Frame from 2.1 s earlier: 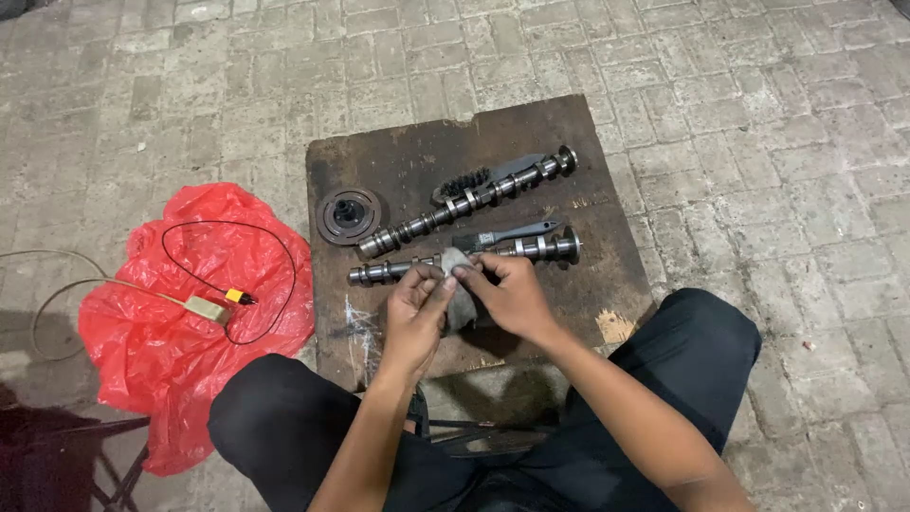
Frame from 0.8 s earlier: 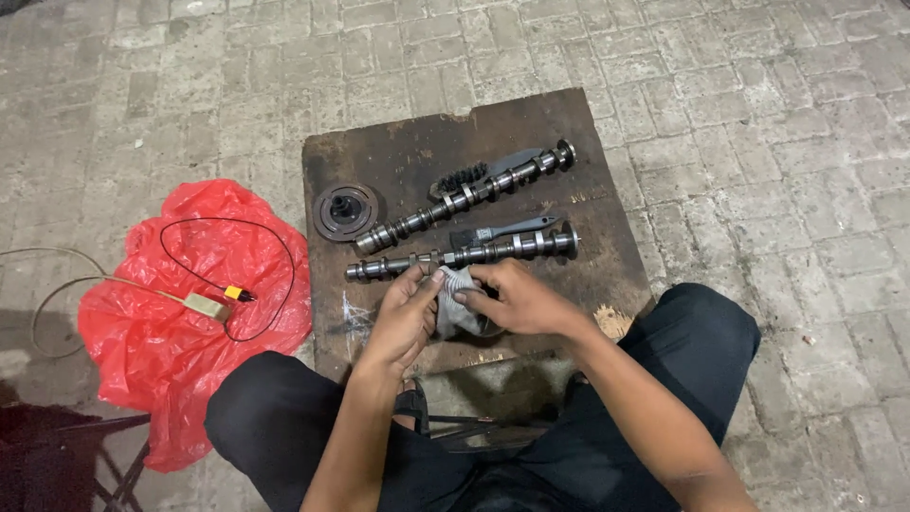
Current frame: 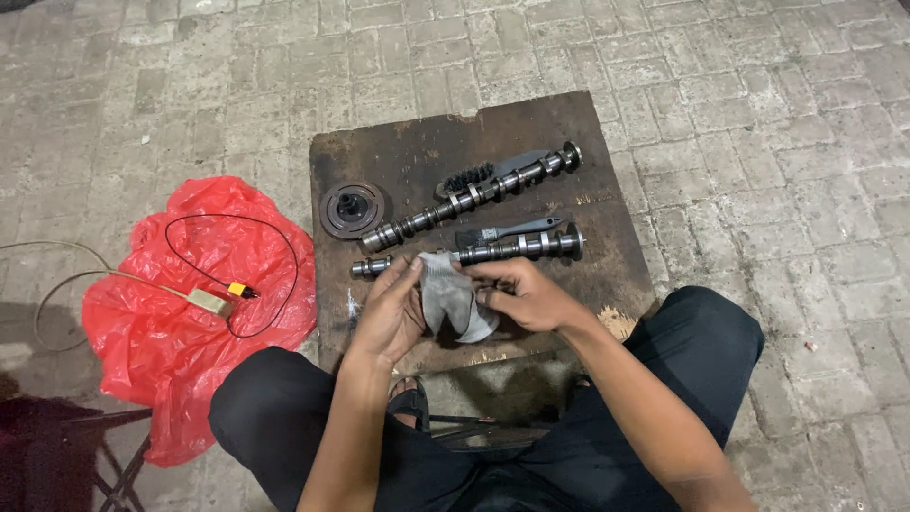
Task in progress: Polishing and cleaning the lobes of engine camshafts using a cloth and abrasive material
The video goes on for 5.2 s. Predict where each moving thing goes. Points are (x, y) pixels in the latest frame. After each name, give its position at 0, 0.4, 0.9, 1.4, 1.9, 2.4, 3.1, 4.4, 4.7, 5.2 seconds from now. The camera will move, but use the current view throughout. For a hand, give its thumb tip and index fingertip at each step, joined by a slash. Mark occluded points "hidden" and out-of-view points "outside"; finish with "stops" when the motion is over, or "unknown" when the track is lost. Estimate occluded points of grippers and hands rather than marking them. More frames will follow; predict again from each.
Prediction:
left hand: (412, 260)/(422, 260) (422, 255)/(418, 258) (429, 273)/(422, 268) (423, 270)/(440, 259) (457, 271)/(466, 266) (458, 273)/(459, 259) (443, 271)/(431, 288) (447, 277)/(450, 262) (410, 266)/(415, 267) (443, 277)/(446, 270)
right hand: (479, 298)/(461, 289) (471, 286)/(467, 265) (472, 288)/(474, 279) (525, 236)/(479, 208) (552, 232)/(475, 215) (561, 230)/(474, 217) (483, 303)/(449, 235) (519, 255)/(476, 220) (519, 258)/(471, 220) (496, 262)/(469, 238)

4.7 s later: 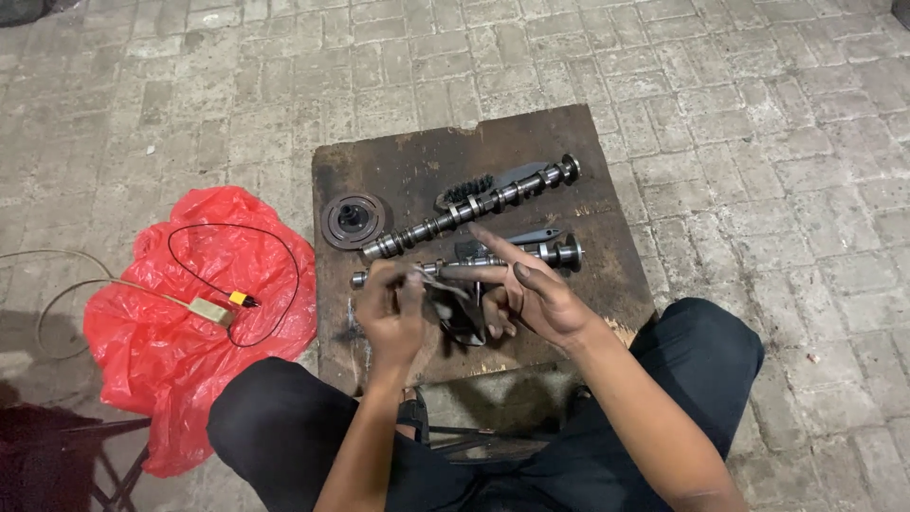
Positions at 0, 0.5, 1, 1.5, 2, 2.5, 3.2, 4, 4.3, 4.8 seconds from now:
grey cloth rag: (452, 304) (453, 303) (462, 293) (458, 292) (446, 312) (444, 306) (441, 301) (444, 288) (453, 288) (458, 296)
left hand: (412, 273)/(418, 273) (445, 283)/(448, 276) (469, 291)/(468, 273) (467, 300)/(455, 284) (445, 291)/(441, 299) (424, 282)/(434, 297) (425, 274)/(437, 305) (441, 261)/(454, 253) (440, 276)/(461, 263) (455, 288)/(462, 277)
right hand: (521, 265)/(474, 227) (498, 269)/(472, 245) (519, 256)/(471, 238) (513, 259)/(469, 244) (491, 282)/(461, 249) (450, 340)/(442, 262) (451, 364)/(431, 323) (474, 311)/(452, 294) (517, 269)/(483, 296) (479, 326)/(498, 344)

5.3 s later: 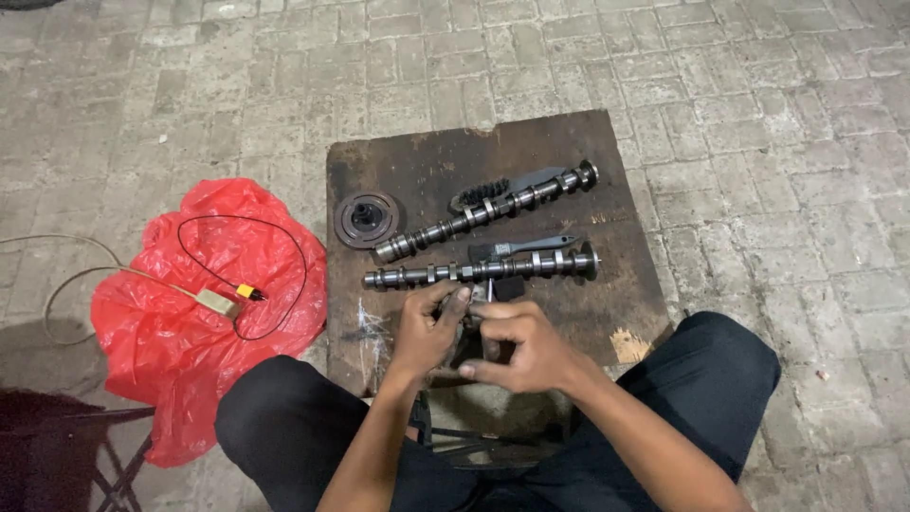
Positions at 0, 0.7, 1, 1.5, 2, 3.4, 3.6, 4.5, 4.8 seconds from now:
grey cloth rag: (466, 319) (451, 297) (453, 297) (462, 302) (469, 305) stops
left hand: (464, 283)/(472, 302) (444, 274)/(449, 270) (456, 285)/(458, 282) (475, 308)/(467, 302) (470, 304)/(457, 287) (475, 297)/(471, 288) (472, 292)/(475, 295) (477, 288)/(472, 282) (468, 285)/(477, 290)
right hand: (456, 360)/(496, 358) (475, 328)/(479, 332) (504, 299)/(490, 305) (482, 303)/(484, 283) (493, 278)/(492, 281) (491, 288)/(500, 279) (489, 288)/(497, 280) (493, 285)/(491, 282) (488, 289)/(476, 282)

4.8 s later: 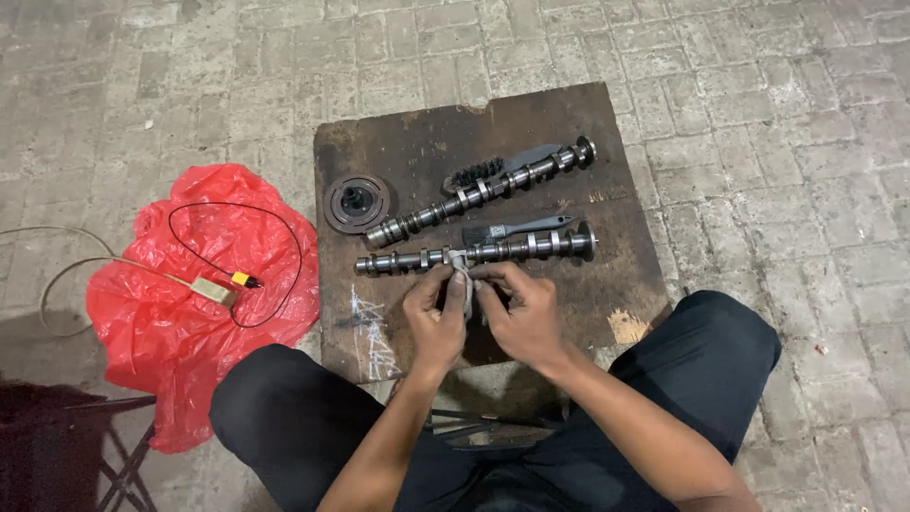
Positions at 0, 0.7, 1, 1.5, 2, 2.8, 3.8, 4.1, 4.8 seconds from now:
grey cloth rag: (464, 289) (442, 285) (455, 278) (447, 276) (428, 271) (439, 288) (424, 288) (418, 287) (440, 282)
left hand: (460, 272)/(470, 277) (429, 264)/(442, 265) (457, 272)/(458, 274) (449, 267)/(459, 276) (415, 256)/(433, 261) (449, 274)/(443, 245) (405, 249)/(428, 255) (398, 251)/(421, 248) (444, 259)/(446, 253)
right hand: (481, 275)/(468, 269) (464, 279)/(459, 278) (473, 286)/(473, 279) (463, 312)/(461, 291) (451, 319)/(444, 298) (536, 273)/(468, 235) (503, 313)/(440, 243) (538, 280)/(458, 229) (530, 317)/(458, 239)

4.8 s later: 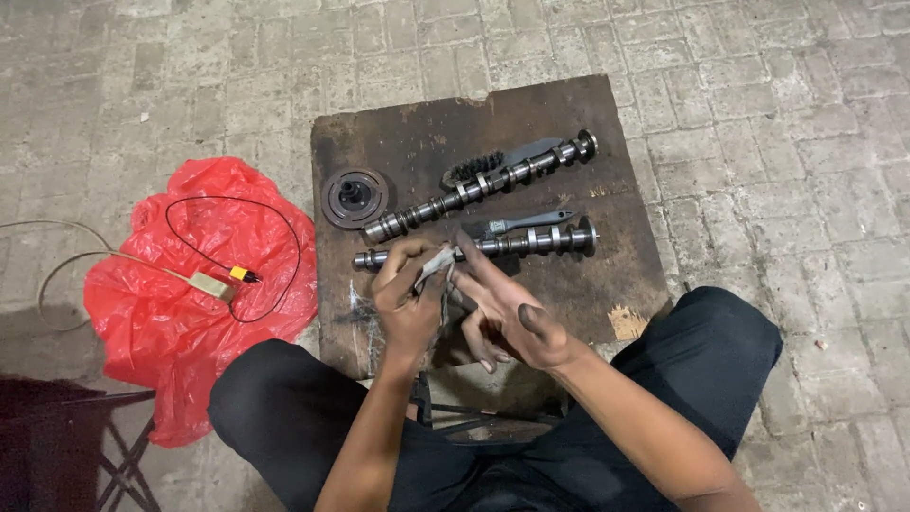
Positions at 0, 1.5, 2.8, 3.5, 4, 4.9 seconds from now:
grey cloth rag: (439, 279) (420, 279) (470, 302) (461, 296) (463, 291) (432, 290)
left hand: (444, 255)/(446, 250) (408, 242)/(421, 235) (473, 310)/(463, 300) (452, 264)/(449, 269) (466, 275)/(461, 261) (440, 265)/(408, 274)
right hand: (530, 315)/(458, 235) (429, 405)/(446, 366) (458, 320)/(472, 317) (472, 300)/(477, 287) (446, 340)/(457, 278) (427, 381)/(429, 280)

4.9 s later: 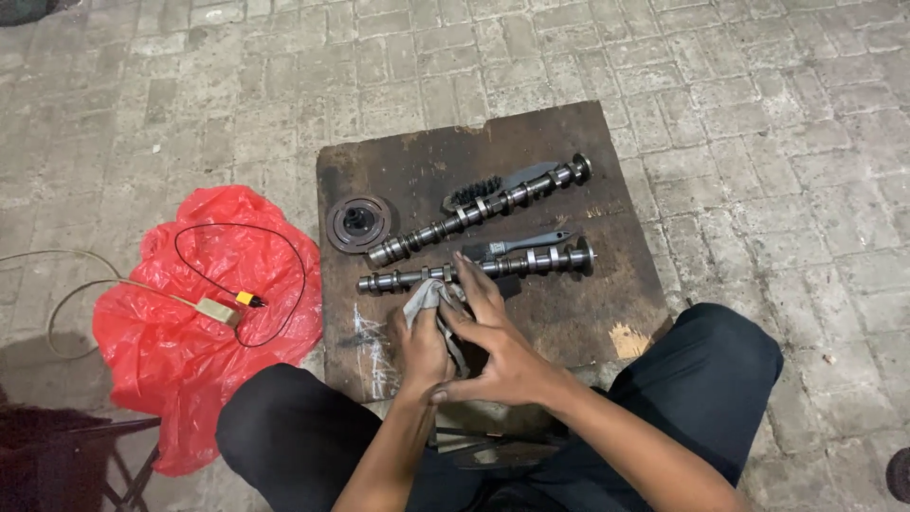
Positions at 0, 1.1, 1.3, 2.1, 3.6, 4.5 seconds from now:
grey cloth rag: (432, 307) (447, 315) (436, 321) (447, 317) (452, 300) (434, 295)
left hand: (439, 283)/(409, 292) (446, 303)/(464, 281) (442, 301)/(465, 285) (447, 306)/(460, 301) (446, 288)/(463, 283) (412, 272)/(436, 261)
right hand: (428, 398)/(428, 297) (438, 411)/(428, 289) (438, 414)/(420, 304) (452, 411)/(467, 379) (442, 442)/(455, 409) (463, 436)/(457, 425)

